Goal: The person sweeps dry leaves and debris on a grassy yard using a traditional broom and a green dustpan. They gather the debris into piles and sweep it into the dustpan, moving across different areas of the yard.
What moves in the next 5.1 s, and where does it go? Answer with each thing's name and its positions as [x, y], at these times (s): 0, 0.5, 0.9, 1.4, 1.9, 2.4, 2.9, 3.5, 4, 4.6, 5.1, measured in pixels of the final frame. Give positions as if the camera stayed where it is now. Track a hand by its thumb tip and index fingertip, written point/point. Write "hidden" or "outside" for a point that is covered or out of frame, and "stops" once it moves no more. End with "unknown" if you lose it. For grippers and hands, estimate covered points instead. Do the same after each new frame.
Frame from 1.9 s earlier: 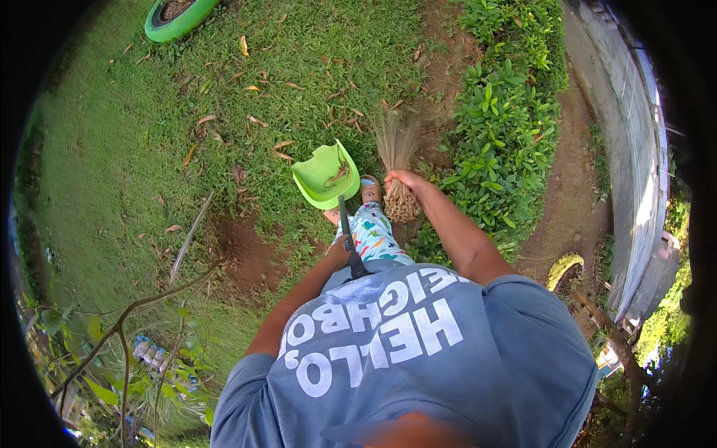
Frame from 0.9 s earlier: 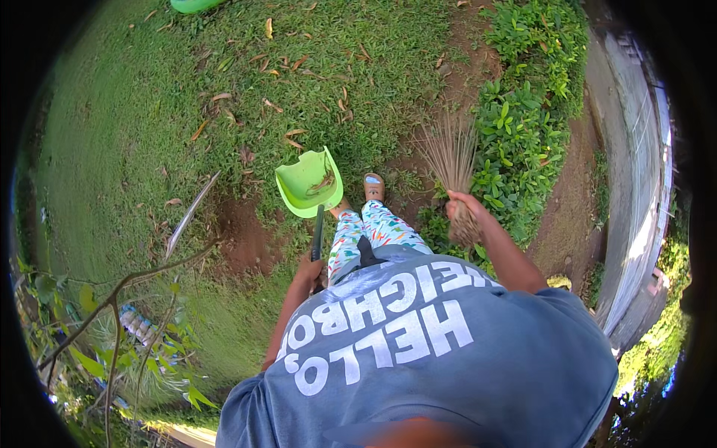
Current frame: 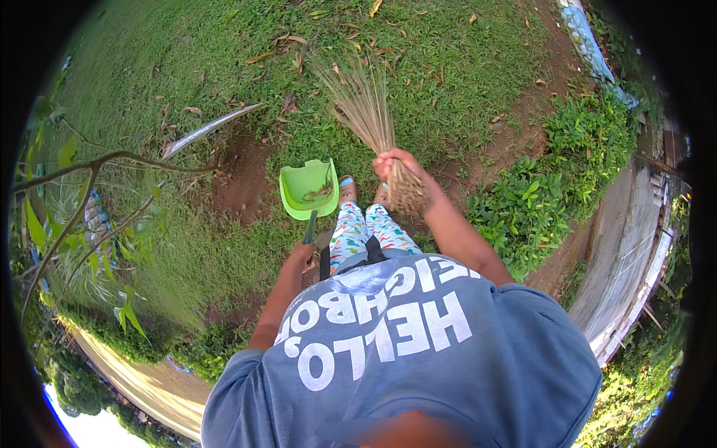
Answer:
green plastic dustpan: [309, 192] [304, 197] [294, 211] [327, 234] [324, 226] [320, 228] [310, 200] [297, 168] [313, 133] [317, 116] [351, 97]
stick broom: [376, 134] [410, 138] [359, 74] [317, 42] [286, 151] [334, 136] [296, 24] [339, 39] [496, 149] [388, 70] [429, 95]
left hand: [312, 248]/[312, 246] [312, 251]/[313, 252] [335, 252]/[334, 252] [361, 253]/[362, 255] [361, 246]/[364, 247] [358, 240]/[362, 241] [356, 226]/[358, 228] [334, 205]/[336, 210] [320, 178]/[323, 182] [312, 162]/[313, 166] [327, 147]/[326, 151]
right hand: [392, 161]/[393, 168] [408, 138]/[413, 144] [384, 109]/[387, 112] [335, 61]/[339, 63] [292, 127]/[299, 126] [355, 130]/[362, 132] [316, 39]/[320, 46] [377, 55]/[377, 57] [509, 186]/[510, 193] [424, 141]/[420, 121] [424, 115]/[424, 120]

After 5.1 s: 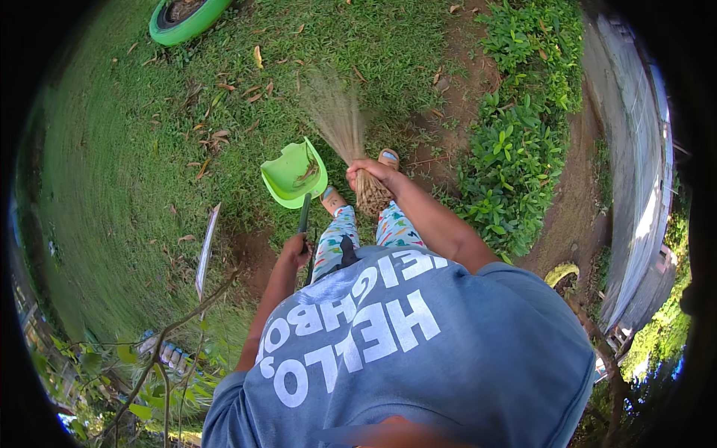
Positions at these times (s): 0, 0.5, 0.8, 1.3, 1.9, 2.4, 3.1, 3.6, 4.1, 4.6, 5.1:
green plastic dustpan: [295, 177] [320, 150] [321, 135] [315, 125] [303, 134] [323, 114] [334, 116] [329, 125] [323, 129] [321, 115] [342, 77]
stick broom: [351, 148] [473, 162] [446, 114] [420, 88] [339, 75] [495, 80] [487, 68] [464, 36] [373, 13] [327, 30] outside
left hand: [304, 232]/[305, 236] [320, 204]/[321, 208] [326, 185]/[327, 190] [335, 163]/[334, 167] [333, 153]/[334, 157] [351, 146]/[350, 149] [362, 132]/[361, 136] [357, 139]/[358, 141] [359, 147]/[362, 148] [363, 129]/[363, 133] [374, 101]/[375, 104]
right hand: [358, 171]/[360, 175] [456, 171]/[455, 175] [472, 181]/[464, 162] [463, 132]/[458, 133] [372, 91]/[374, 94] [496, 108]/[500, 110] [488, 76]/[495, 79] [481, 50]/[488, 52] [422, 25]/[428, 28] [378, 38]/[385, 39] outside/[382, 1]

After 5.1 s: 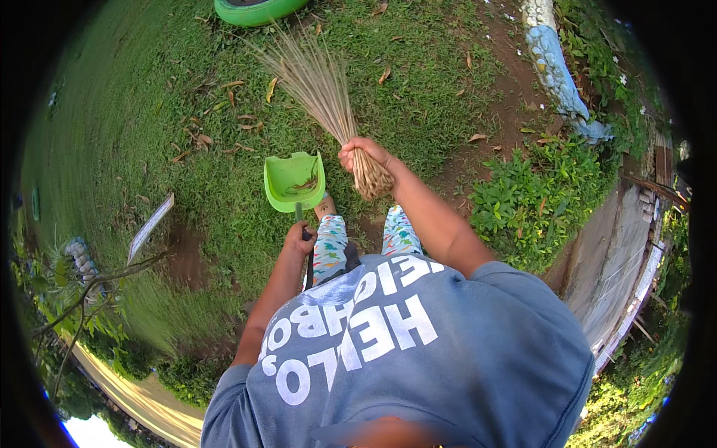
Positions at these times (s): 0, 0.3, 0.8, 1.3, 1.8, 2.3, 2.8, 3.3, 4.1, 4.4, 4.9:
green plastic dustpan: [295, 184] [331, 170] [368, 140] [394, 126] [432, 114] [421, 119] [420, 117] [427, 105] [477, 96] [476, 90] [467, 94]
stick broom: [334, 118] [446, 157] [475, 147] [561, 199] [532, 194] [527, 174] [494, 150] [535, 179] [554, 144] [566, 162] [548, 100]
left hand: [306, 220]/[305, 224] [337, 203]/[336, 205] [361, 175]/[361, 179] [388, 151]/[386, 151] [410, 141]/[406, 140] [407, 142]/[404, 141] [398, 138]/[395, 139] [414, 129]/[411, 130] [468, 123]/[468, 124] [470, 118]/[467, 119] [467, 116]/[465, 117]
right hand: [348, 149]/[348, 152] [460, 217]/[453, 207] [485, 201]/[478, 193] [525, 258]/[547, 248] [508, 263]/[519, 250] [513, 281]/[535, 253] [482, 174]/[478, 171] [524, 186]/[520, 186] [559, 175]/[551, 170] [565, 179]/[559, 176] [565, 138]/[556, 131]

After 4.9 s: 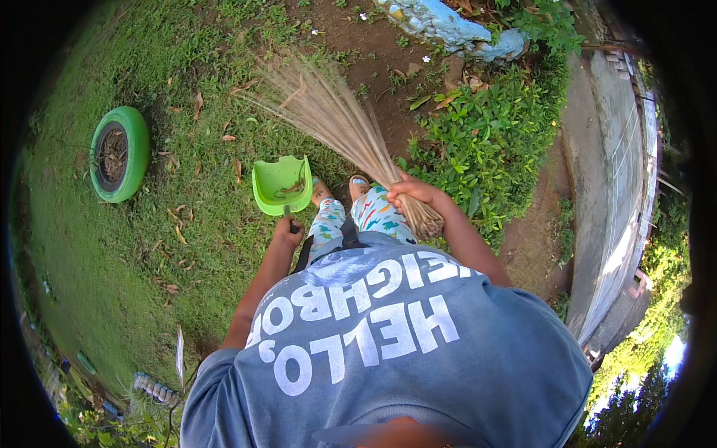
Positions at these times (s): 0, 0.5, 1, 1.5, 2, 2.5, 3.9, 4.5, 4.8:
green plastic dustpan: [282, 187] [293, 152] [303, 136] [287, 158] [288, 152] [290, 150] [278, 158] [261, 190] [272, 173]
stick broom: [354, 143] [420, 101] [394, 96] [473, 97] [457, 103] [437, 93] [428, 100] [341, 45] [290, 78]
left hand: [293, 215]/[292, 216] [308, 191]/[307, 195] [322, 171]/[321, 173] [309, 182]/[309, 184] [308, 172]/[307, 173] [310, 168]/[309, 170] [298, 184]/[299, 187] [292, 196]/[292, 199] [299, 187]/[299, 188]
right hand: [394, 191]/[387, 174] [443, 136]/[446, 141] [423, 123]/[426, 126] [465, 108]/[469, 111] [480, 134]/[482, 137] [482, 140]/[484, 145] [458, 121]/[455, 126] [381, 57]/[378, 64] [314, 80]/[321, 80]

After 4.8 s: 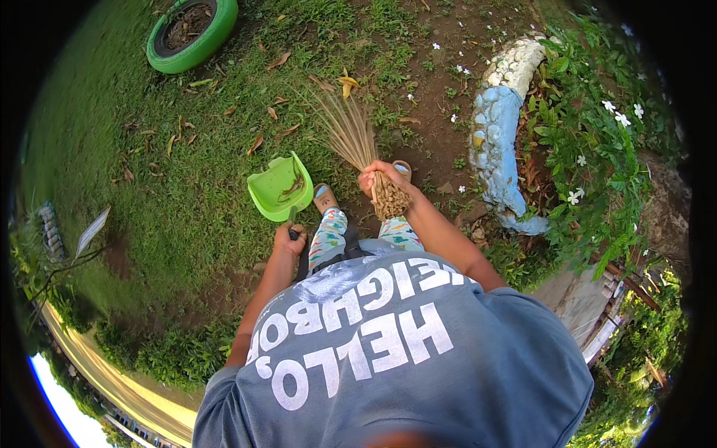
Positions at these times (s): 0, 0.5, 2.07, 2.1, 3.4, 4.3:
green plastic dustpan: [281, 190] [317, 158] [332, 117] [332, 116] [303, 128] [300, 94]
stick broom: [362, 151] [489, 149] [506, 89] [502, 88] [441, 38] outside
left hand: [291, 219]/[290, 220] [330, 184]/[328, 188] [349, 139]/[347, 141] [348, 140]/[346, 141] [322, 149]/[321, 151] [332, 114]/[337, 113]
right hand: [375, 170]/[379, 175] [474, 158]/[475, 161] [501, 109]/[497, 106] [492, 102]/[490, 102] [449, 55]/[453, 59] outside

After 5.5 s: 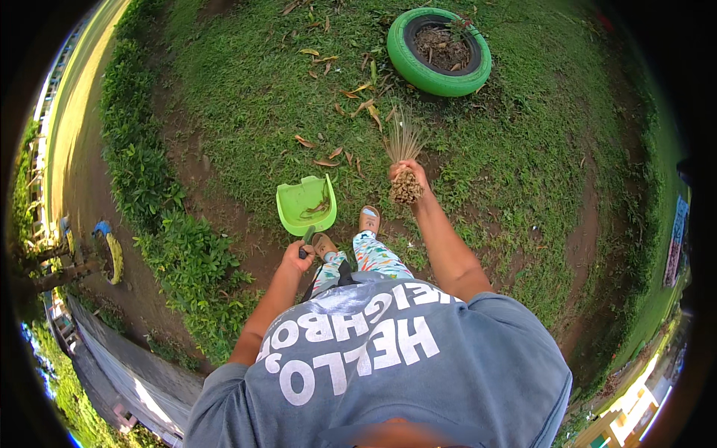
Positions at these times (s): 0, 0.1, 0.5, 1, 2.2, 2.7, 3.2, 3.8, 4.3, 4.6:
green plastic dustpan: [307, 207] [302, 211] [278, 237] [280, 250] [249, 249] [248, 235] [213, 202] [182, 157] [165, 136] [180, 133]
stick broom: [404, 159] [403, 144] [359, 221] [377, 192] [343, 194] [352, 105] [284, 136] [256, 127] [251, 176] [266, 149]
left hand: [303, 240]/[303, 242] [300, 244]/[301, 245] [290, 262]/[291, 264] [290, 266]/[289, 264] [265, 261]/[264, 259] [261, 240]/[258, 238] [223, 196]/[224, 191] [199, 172]/[202, 170] [190, 158]/[193, 159] [201, 154]/[203, 156]
right hand: [409, 164]/[405, 168] [405, 165]/[405, 170] [386, 241]/[385, 239] [402, 219]/[397, 206] [370, 221]/[363, 214] [361, 143]/[367, 127] [302, 152]/[305, 157] [273, 142]/[278, 144] [267, 169]/[264, 177] [281, 151]/[282, 158]

